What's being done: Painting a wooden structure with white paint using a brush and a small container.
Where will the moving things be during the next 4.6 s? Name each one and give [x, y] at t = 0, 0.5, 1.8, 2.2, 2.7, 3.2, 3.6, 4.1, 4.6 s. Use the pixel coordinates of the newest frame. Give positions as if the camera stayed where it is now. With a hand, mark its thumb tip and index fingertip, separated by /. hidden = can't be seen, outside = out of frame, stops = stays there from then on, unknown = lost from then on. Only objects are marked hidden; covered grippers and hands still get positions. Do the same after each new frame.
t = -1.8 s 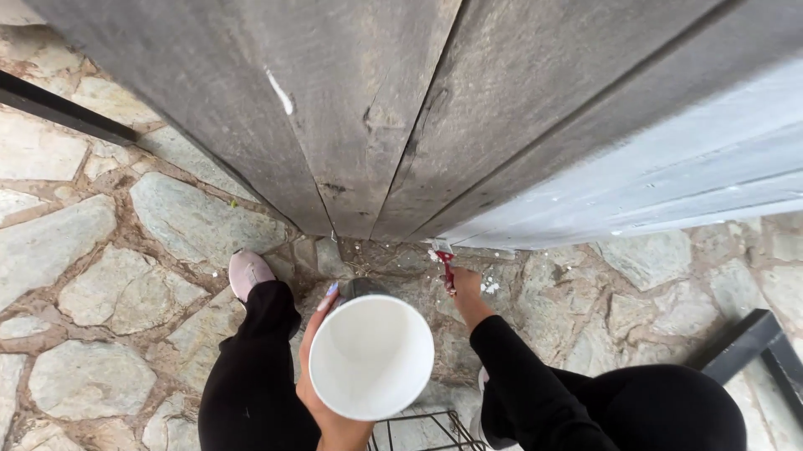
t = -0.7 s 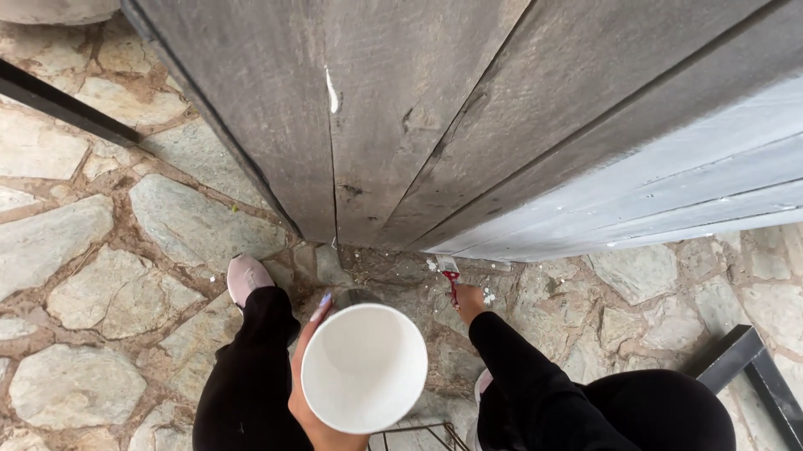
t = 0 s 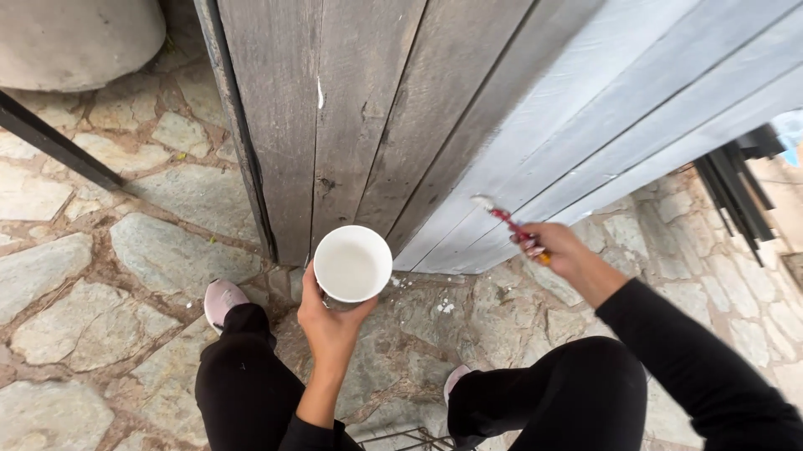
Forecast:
paper paint cup: [351, 267] [348, 265] [373, 275] [402, 295] [410, 304] [404, 303] [411, 308] [413, 305] [405, 301]
red-handled paintbrush: [511, 224] [693, 94] [505, 299] [567, 291] [525, 334] [481, 325] [447, 323] [477, 297] [491, 288]
left hand: [372, 297]/[316, 259] [370, 292]/[313, 259] [396, 302]/[342, 265] [419, 322]/[365, 283] [419, 327]/[368, 290] [413, 330]/[366, 290] [420, 336]/[376, 291] [419, 334]/[377, 287] [414, 334]/[369, 288]
right hand: [521, 226]/[516, 236] [705, 124]/[683, 126] [507, 319]/[509, 303] [557, 361]/[573, 301] [545, 352]/[540, 327] [496, 338]/[488, 317] [451, 326]/[443, 316] [497, 285]/[481, 281] [520, 277]/[503, 270]

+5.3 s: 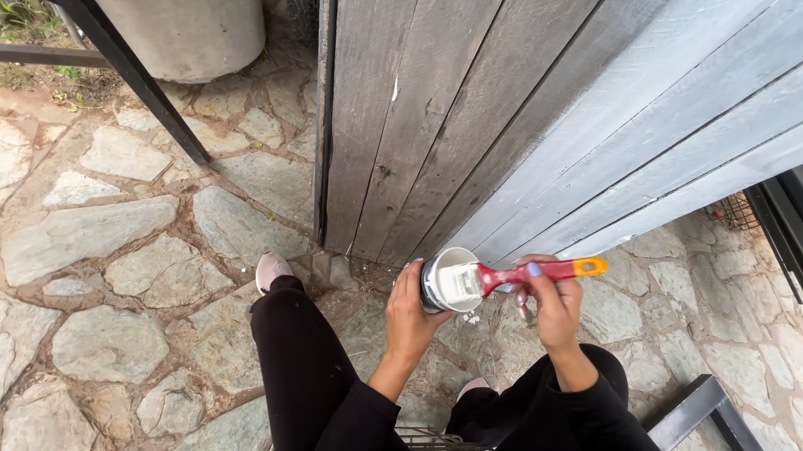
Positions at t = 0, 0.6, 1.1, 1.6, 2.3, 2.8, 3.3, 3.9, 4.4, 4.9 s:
paper paint cup: [452, 279] [444, 275] [440, 271] [440, 270] [432, 268] stops
red-handled paintbrush: [514, 276] [606, 183] [606, 132] outside outside [651, 80] [675, 66] [708, 46] outside outside
left hand: [450, 313]/[420, 261] [450, 305]/[410, 258] [446, 303]/[405, 255] [445, 301]/[405, 253] stops
right hand: [536, 267]/[522, 265] [633, 187]/[630, 175] [609, 121]/[618, 130] outside outside [641, 94]/[654, 100] outside [711, 49]/[716, 59] outside outside

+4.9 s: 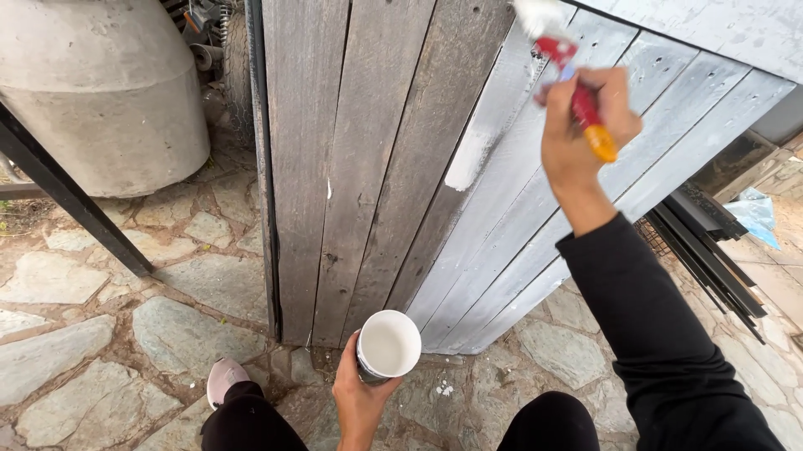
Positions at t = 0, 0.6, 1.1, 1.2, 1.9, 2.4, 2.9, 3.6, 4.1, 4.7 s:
red-handled paintbrush: [565, 69] [558, 67] [567, 111] [585, 92] [597, 80] [561, 162] [497, 239] [519, 196] [620, 87] [557, 141]
right hand: [567, 76]/[568, 87] [556, 80]/[558, 91] [573, 111]/[577, 119] [587, 98]/[590, 105] [599, 75]/[601, 90] [568, 160]/[571, 165] [497, 236]/[502, 243] [516, 204]/[522, 211] [625, 92]/[618, 102] [563, 134]/[558, 147]

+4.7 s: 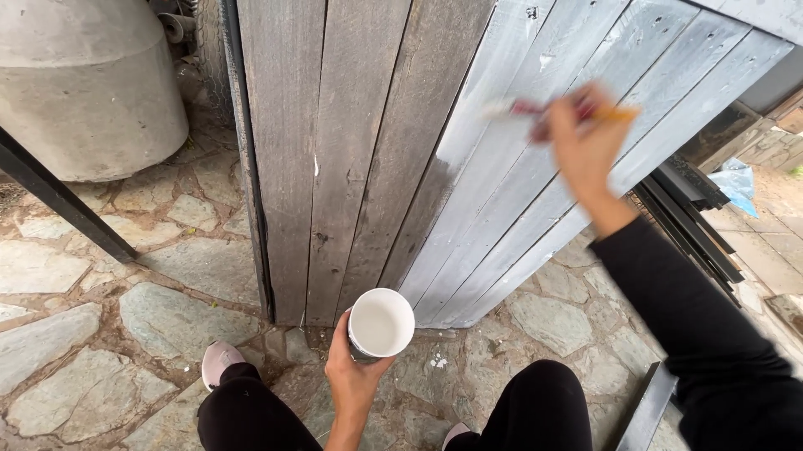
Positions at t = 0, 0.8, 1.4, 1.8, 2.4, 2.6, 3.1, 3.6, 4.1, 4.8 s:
red-handled paintbrush: [552, 110] [505, 142] [451, 211] [612, 52] [471, 214] [541, 133] [441, 263] [481, 199] [559, 75] [560, 48]
right hand: [558, 102]/[554, 116] [507, 137]/[504, 151] [451, 212]/[455, 220] [600, 35]/[596, 39] [469, 214]/[466, 221] [546, 138]/[544, 146] [440, 262]/[439, 268] unknown

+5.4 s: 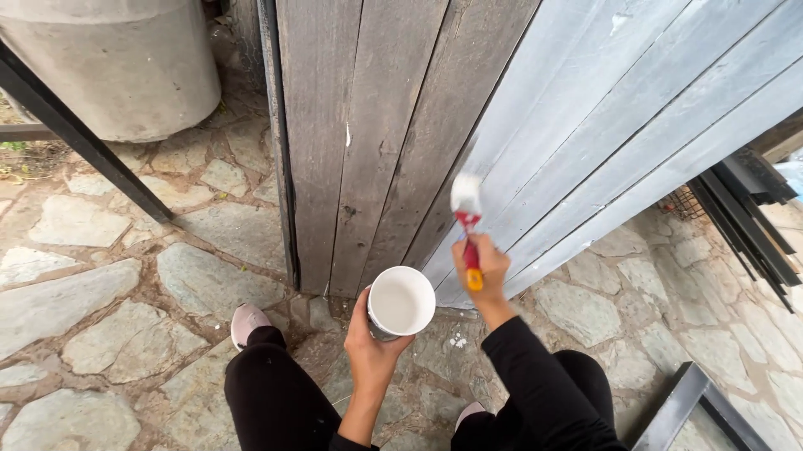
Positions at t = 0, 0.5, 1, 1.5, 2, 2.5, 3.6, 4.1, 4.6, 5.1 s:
paper paint cup: [400, 303] [408, 309] [420, 313] [419, 311] [417, 311] [420, 315] [411, 307] stops
red-handled paintbrush: [469, 229] [541, 286] [468, 320] [473, 307] [500, 307] [442, 313] [494, 307] [493, 226] [539, 172] [470, 255]
left hand: [413, 329]/[367, 290] [415, 336]/[374, 293] [425, 341]/[388, 294] [423, 340]/[385, 294] [423, 339]/[384, 295] [425, 340]/[389, 295] [421, 337]/[378, 294] stops
right hand: [462, 236]/[467, 243] [552, 282]/[552, 288] [461, 319]/[467, 321] [475, 295]/[476, 305] [524, 289]/[516, 304] [432, 304]/[442, 315] [514, 299]/[499, 303] [509, 216]/[502, 224] [559, 180]/[552, 174] [474, 255]/[468, 256]

